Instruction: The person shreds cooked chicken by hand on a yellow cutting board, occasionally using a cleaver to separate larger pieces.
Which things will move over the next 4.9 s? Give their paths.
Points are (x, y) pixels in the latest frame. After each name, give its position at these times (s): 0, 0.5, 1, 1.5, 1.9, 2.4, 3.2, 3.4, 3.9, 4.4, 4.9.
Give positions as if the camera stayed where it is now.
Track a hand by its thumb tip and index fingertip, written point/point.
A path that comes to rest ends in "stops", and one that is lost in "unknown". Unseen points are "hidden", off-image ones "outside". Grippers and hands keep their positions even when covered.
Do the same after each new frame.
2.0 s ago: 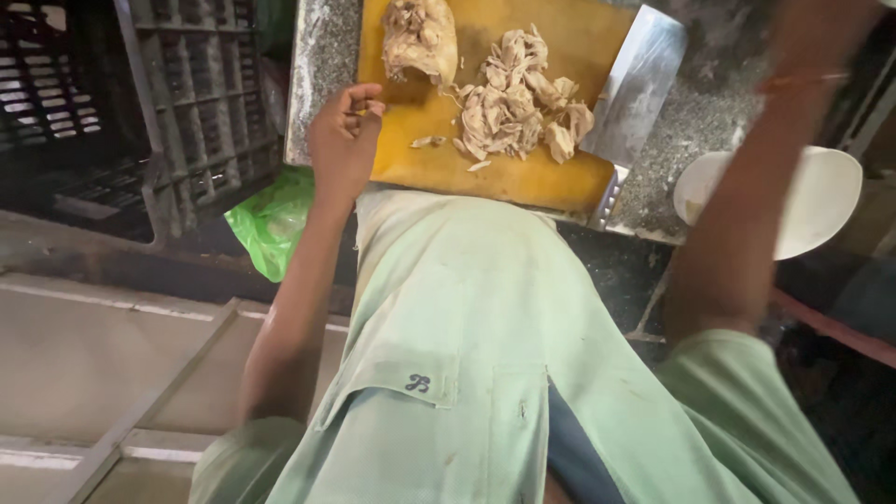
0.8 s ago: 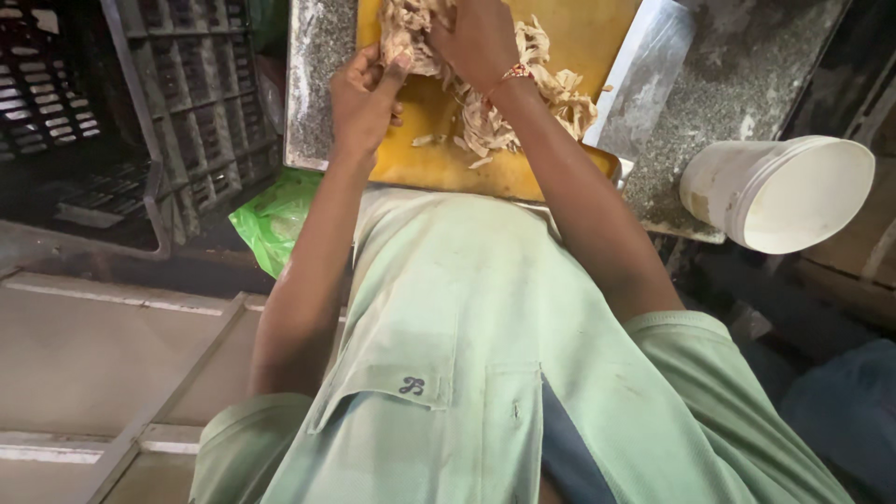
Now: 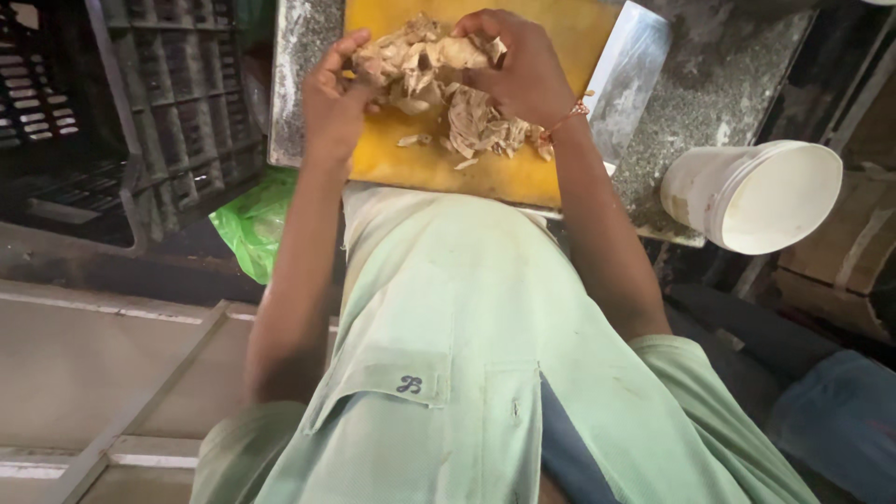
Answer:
cooked chicken carcass: (417, 66) (421, 70) (417, 67) (410, 73) (400, 64) (418, 62) (381, 45) (387, 45) (394, 46) (384, 41) (376, 39)
large chunk of chicken meat: hidden hidden hidden hidden hidden (494, 51) (518, 61) (522, 57) (524, 62) stops
small rounded chunk of chicken meat: hidden hidden hidden hidden hidden hidden (407, 70) (411, 69) (418, 71) (403, 85) (512, 70)
left hand: (377, 70)/(369, 35) (386, 58)/(383, 41) (384, 48)/(365, 34) (372, 50)/(346, 51) (358, 41)/(328, 38) (379, 40)/(356, 45) (347, 38)/(337, 42) (352, 38)/(349, 41) (357, 43)/(353, 43) (346, 42)/(342, 40) (339, 42)/(338, 41)
right hand: (453, 71)/(464, 33) (486, 32)/(492, 39) (434, 81)/(447, 27) (421, 100)/(443, 56) (422, 98)/(443, 69) (467, 48)/(469, 61) (541, 77)/(538, 64) (540, 88)/(530, 70) (473, 83)/(461, 57) (404, 107)/(419, 79) (494, 89)/(521, 68)

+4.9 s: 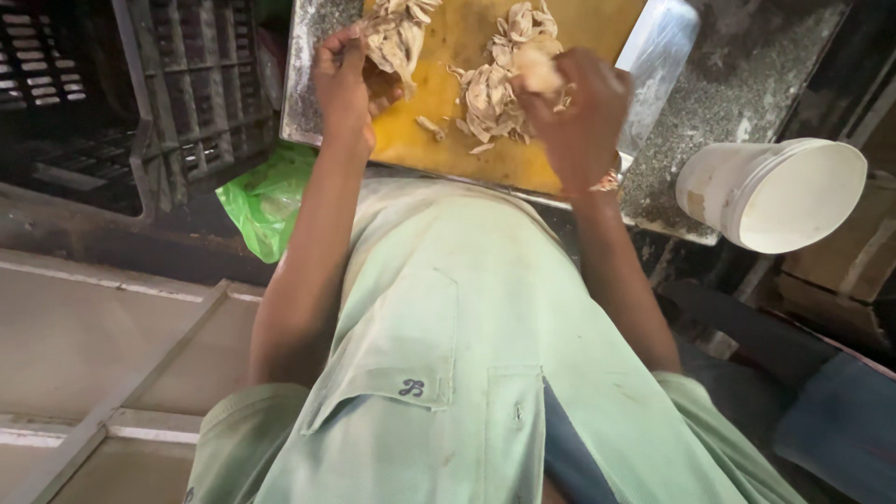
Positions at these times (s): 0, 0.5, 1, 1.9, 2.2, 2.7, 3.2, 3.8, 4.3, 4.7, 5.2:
cooked chicken carcass: (396, 34) (401, 32) (399, 36) (410, 34) (412, 37) (419, 43) (438, 51) (432, 52) (425, 51) (398, 45) (396, 40)
small rounded chunk of chicken meat: (538, 70) (587, 66) (585, 56) (583, 40) stops
left hand: (358, 36)/(357, 35) (366, 38)/(362, 40) (364, 43)/(359, 47) (383, 44)/(375, 36) (388, 48)/(384, 37) (402, 69)/(391, 49) (426, 85)/(409, 42) (401, 76)/(394, 48) (385, 73)/(384, 55) (371, 70)/(368, 59) (372, 66)/(356, 33)
right hand: (518, 89)/(547, 67) (617, 74)/(642, 43) (586, 66)/(594, 48) (597, 49)/(597, 46) (573, 43)/(578, 39) (447, 101)/(452, 80) (446, 96)/(459, 85) (459, 85)/(461, 92) (470, 76)/(465, 78) (489, 62)/(484, 59) (502, 60)/(503, 40)

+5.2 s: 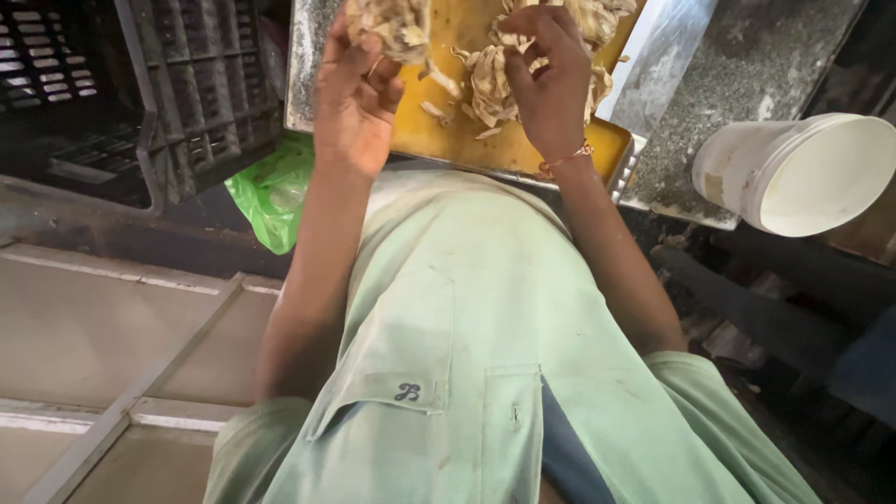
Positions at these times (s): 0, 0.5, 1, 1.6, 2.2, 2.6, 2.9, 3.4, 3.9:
cooked chicken carcass: (391, 22) (435, 38) (430, 40) (425, 38) (403, 29) (434, 29) (420, 34) (442, 5) outside
left hand: (365, 50)/(349, 15) (412, 62)/(402, 23) (405, 66)/(395, 27) (387, 57)/(390, 34) (369, 51)/(374, 46) (400, 51)/(400, 30) (393, 59)/(389, 35) (401, 28)/(403, 15) (366, 21)/(374, 17)
right hand: (502, 44)/(502, 23) (469, 80)/(466, 61) (464, 68)/(469, 56) (468, 92)/(460, 76) (486, 74)/(481, 61) (459, 81)/(455, 71) (458, 82)/(451, 78) (464, 81)/(462, 90) (544, 59)/(544, 61)

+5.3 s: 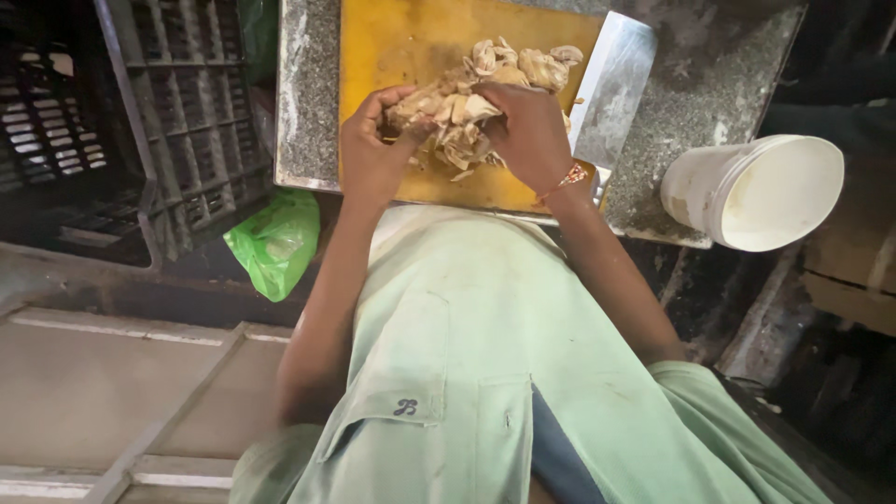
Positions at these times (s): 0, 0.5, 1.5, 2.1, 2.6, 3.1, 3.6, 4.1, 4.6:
cooked chicken carcass: (437, 112) (342, 83) (410, 99) (390, 96) (414, 95) (413, 98) (349, 83) (405, 83) (444, 98)
left hand: (429, 119)/(411, 90) (324, 107)/(336, 95) (398, 112)/(391, 93) (377, 113)/(367, 89) (413, 112)/(386, 81) (410, 110)/(388, 83) (335, 96)/(327, 81) (393, 109)/(377, 81) (442, 136)/(424, 93)
right hand: (482, 120)/(476, 88) (498, 98)/(509, 67) (488, 86)/(490, 73) (478, 91)/(470, 83) (447, 107)/(451, 129) (470, 118)/(471, 146) (507, 104)/(520, 96) (478, 109)/(482, 103) (473, 101)/(463, 121)

